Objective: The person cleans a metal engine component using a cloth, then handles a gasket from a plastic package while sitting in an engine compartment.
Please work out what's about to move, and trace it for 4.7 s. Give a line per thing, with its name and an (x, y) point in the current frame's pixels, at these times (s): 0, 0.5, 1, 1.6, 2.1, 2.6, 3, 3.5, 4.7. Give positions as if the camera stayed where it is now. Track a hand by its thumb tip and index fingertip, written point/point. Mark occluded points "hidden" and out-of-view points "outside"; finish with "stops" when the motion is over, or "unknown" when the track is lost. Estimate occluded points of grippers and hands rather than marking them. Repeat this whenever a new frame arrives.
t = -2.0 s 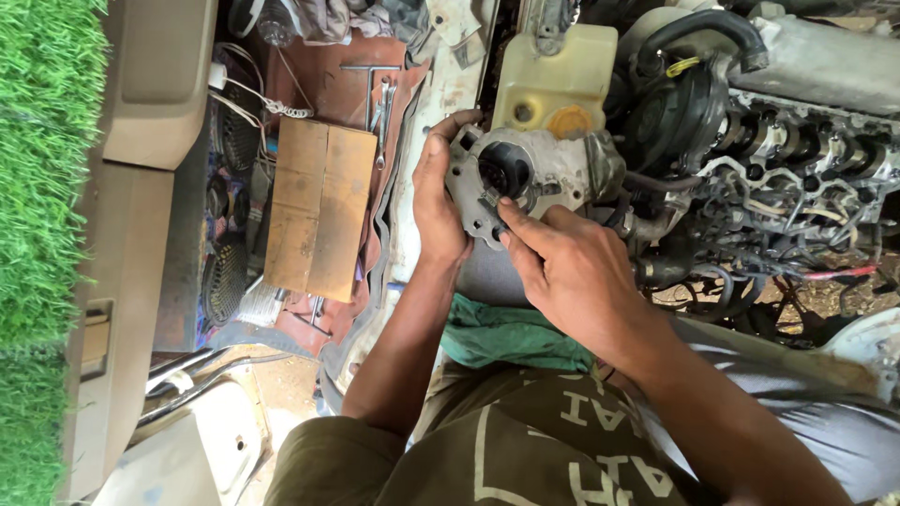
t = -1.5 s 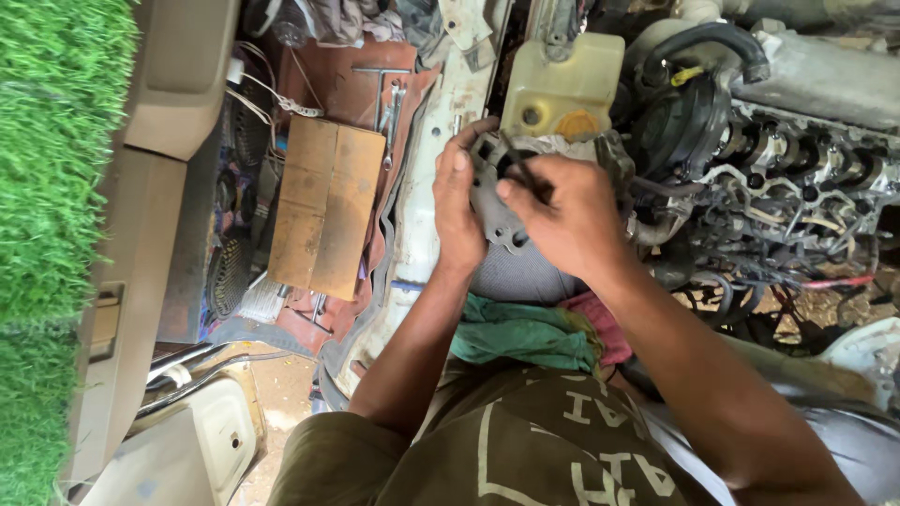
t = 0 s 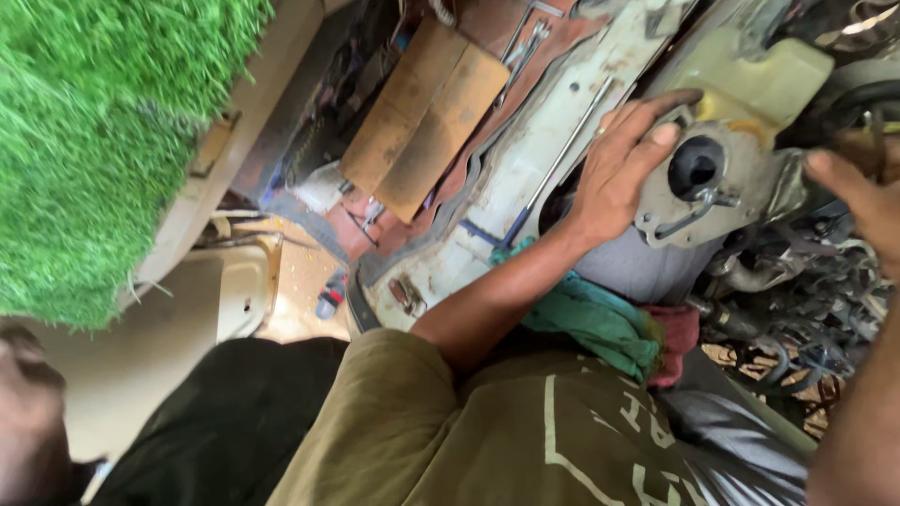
grey metal engine housing: (717, 179) (688, 222) (705, 218) (690, 210) (688, 209) (686, 209) (684, 209) (684, 206) (656, 197)
flat cardboard box: (422, 118) (422, 118) (429, 106) (437, 110) (425, 111) (425, 107) (427, 105) (424, 105) (433, 87)
left hand: (664, 133)/(682, 102) (638, 214)/(652, 141) (384, 175)/(375, 176) (445, 216)/(440, 215) (427, 194)/(402, 176) (426, 192)/(363, 153) (421, 192)/(353, 140) (425, 195)/(356, 142) (431, 185)/(359, 134)
right hand: (822, 164)/(830, 147) (765, 212)/(766, 222) (796, 214)/(785, 205) (768, 202)/(768, 194) (769, 202)/(764, 193) (765, 199)/(754, 190) (764, 204)/(755, 192) (760, 197)/(766, 186) (742, 184)/(741, 197)

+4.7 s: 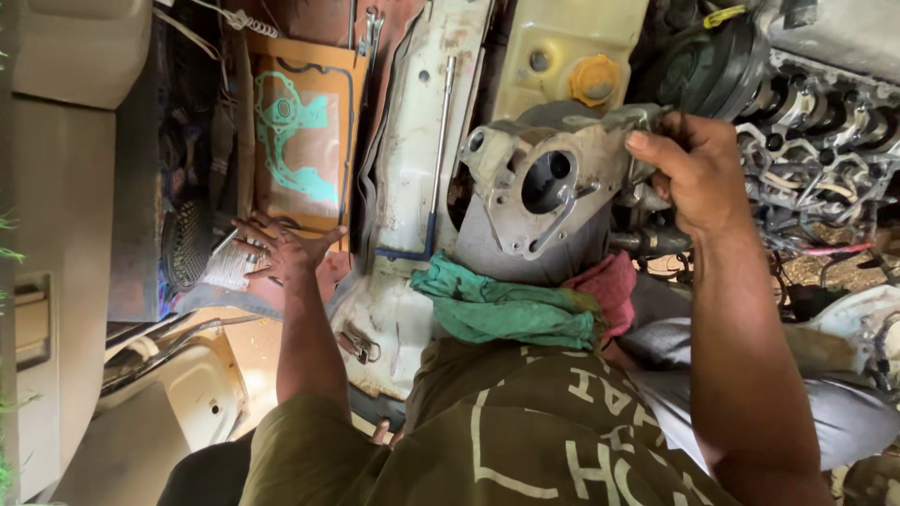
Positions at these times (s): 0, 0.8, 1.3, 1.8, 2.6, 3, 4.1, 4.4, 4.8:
grey metal engine housing: (560, 180) (584, 168) (593, 163) (594, 165) (609, 163) (606, 159) (593, 161) (608, 164) (605, 171)
flat cardboard box: (300, 138) (306, 152) (299, 151) (304, 149) (315, 138) (306, 138) (310, 154) stops
clear plastic gasket bag: (298, 138) (298, 138) (298, 138) (298, 138) (305, 137) (294, 142) (259, 163) (208, 156) (281, 161)
left hand: (347, 232)/(249, 212) (343, 236)/(244, 218) (332, 226)/(241, 224) (344, 220)/(256, 205) (328, 180)/(292, 184) (302, 184)/(271, 184) (257, 185)/(249, 169) (210, 198)/(196, 180) (277, 213)/(259, 198)
right hand: (636, 140)/(642, 151) (651, 138)/(649, 119) (661, 139)/(664, 116) (658, 138)/(657, 110) (672, 129)/(681, 114) (674, 130)/(678, 125) (661, 131)/(663, 111) (685, 139)/(680, 127) (683, 145)/(673, 134)

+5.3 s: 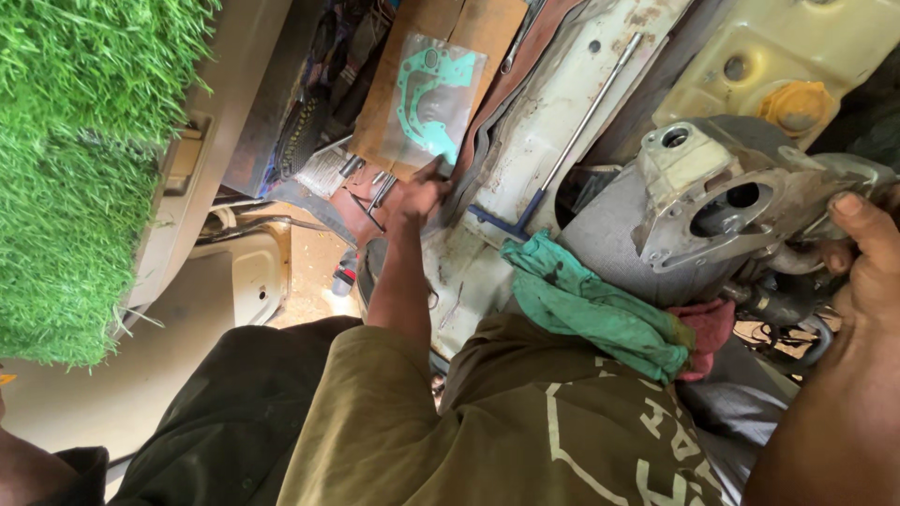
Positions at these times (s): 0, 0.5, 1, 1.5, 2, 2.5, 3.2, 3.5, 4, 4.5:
grey metal engine housing: (737, 201) (733, 192) (717, 170) (704, 178) (706, 169) (712, 140) (683, 184) (659, 213) (618, 384) outside
teal cloth rag: (593, 309) (593, 309) (580, 291) (611, 322) (558, 348) stops
left hand: (449, 185)/(443, 160) (468, 216)/(465, 205) (502, 256)/(499, 248) (584, 350)/(614, 326) (497, 247)/(486, 226) (468, 271)/(449, 247) (473, 267)/(452, 247) (475, 264)/(457, 247) (463, 253)/(466, 232) (509, 256)/(484, 242)
right hand: (844, 199)/(847, 181) (842, 196)/(856, 179) (822, 161)/(821, 177) (809, 166)/(814, 192) (805, 151)/(808, 176) (821, 135)/(824, 147) (805, 165)/(793, 195) (798, 187)/(783, 220) (789, 251)/(807, 271) (889, 139)/outside

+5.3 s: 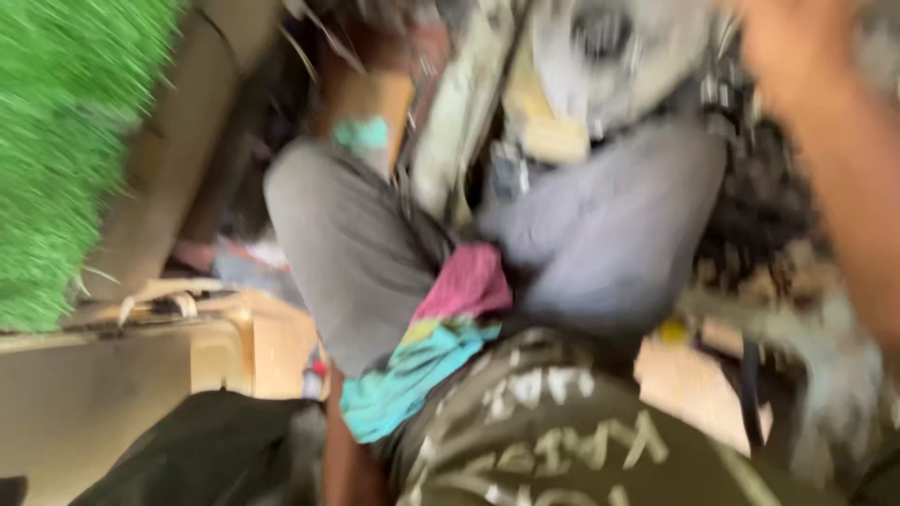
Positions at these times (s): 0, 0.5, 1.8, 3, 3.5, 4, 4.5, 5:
grey metal engine housing: (619, 56) (582, 106) (658, 19) (643, 68) stops
short hacksaw blade: hidden (717, 60) (778, 11) (544, 135) (503, 137) (447, 96) (410, 87) (410, 87)
clear plastic gasket bag: (361, 136) (361, 136) (361, 136) (361, 136) (371, 114) (373, 122) (326, 88) (442, 95)
teal cloth rag: (408, 379) (392, 320) (405, 341) stops
left hand: (302, 274)/(300, 265) (433, 287)/(434, 259) outside (321, 56)/(319, 54) (360, 144)/(309, 119) (346, 128)/(335, 131) (308, 111)/(306, 87) (400, 136)/(402, 105)
right hand: (705, 20)/(713, 40) (664, 80)/(672, 103) (739, 11)/(739, 41) (534, 130)/(540, 142) (498, 119)/(498, 112) (434, 91)/(439, 82) (414, 77)/(422, 65) (476, 148)/(480, 115)

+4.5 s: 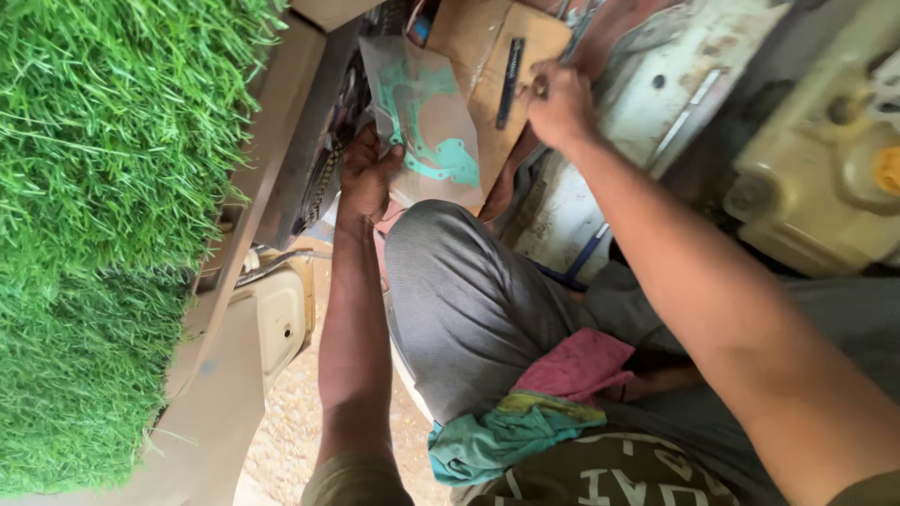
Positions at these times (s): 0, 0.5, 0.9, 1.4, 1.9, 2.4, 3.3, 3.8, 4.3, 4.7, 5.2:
clear plastic gasket bag: (422, 119) (615, 168) (741, 265) (740, 269) (727, 247) (696, 235) (710, 241) (763, 247) (776, 255) (770, 266) (755, 267)
U-shaped green gasket: hidden hidden hidden hidden hidden hidden (686, 267) (734, 272) (749, 285) (742, 299) (736, 303)
left hand: (405, 152)/(400, 124) (548, 220)/(551, 180) (678, 276)/(676, 242) (709, 275)/(679, 256) (664, 233)/(669, 229) (642, 211)/(608, 150) (608, 195)/(604, 188) (645, 237)/(636, 230) (584, 245)/(611, 238) (623, 250)/(617, 232) (636, 255)/(641, 231)
right hand: (525, 87)/(533, 67) (658, 234)/(662, 187) (888, 297)/(800, 268) (773, 253)/(722, 244) (832, 274)/(768, 235) (729, 285)/(731, 259) (781, 264)/(810, 238) (853, 255)/(868, 235) outside outside outside

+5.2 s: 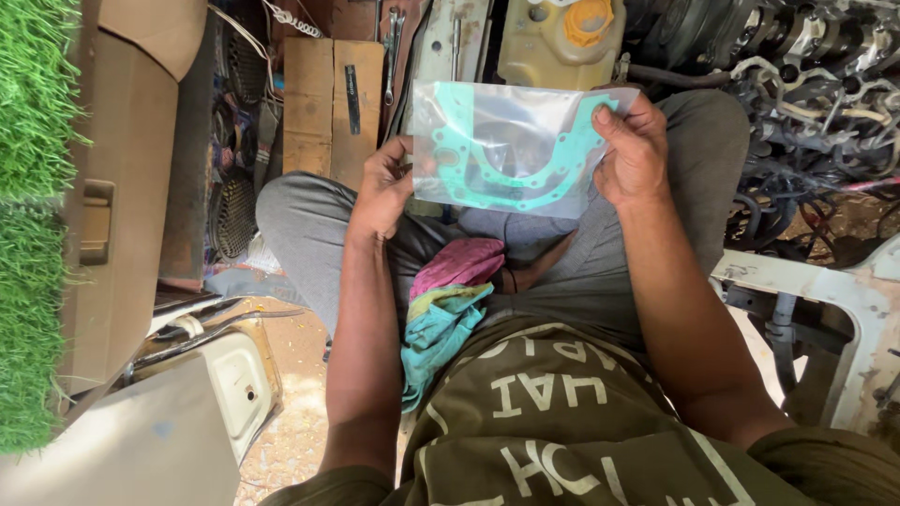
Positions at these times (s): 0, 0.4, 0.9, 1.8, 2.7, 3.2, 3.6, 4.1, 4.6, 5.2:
clear plastic gasket bag: (509, 148) (510, 152) (501, 155) (491, 163) (548, 176) (684, 175) (637, 232) (646, 228) stops
U-shaped green gasket: (509, 180) (510, 183) (503, 184) (484, 202) (402, 188) (395, 177) (407, 169) (485, 124) (531, 160) (532, 151)
left hand: (433, 169)/(432, 151) (428, 166)/(441, 158) (429, 181)/(436, 165) (424, 158)/(423, 150) (351, 115)/(353, 117) (316, 111)/(329, 107) (344, 94)/(358, 92) (536, 193)/(527, 173) (584, 265)/(606, 250) (584, 258)/(602, 243)
right hand: (601, 111)/(599, 102) (597, 109)/(597, 99) (607, 99)/(597, 95) (603, 103)/(587, 101) (600, 165)/(608, 116) (734, 157)/(745, 120) (711, 201)/(766, 160) (650, 190)/(636, 174) (622, 161)/(615, 142) (644, 127)/(639, 116)

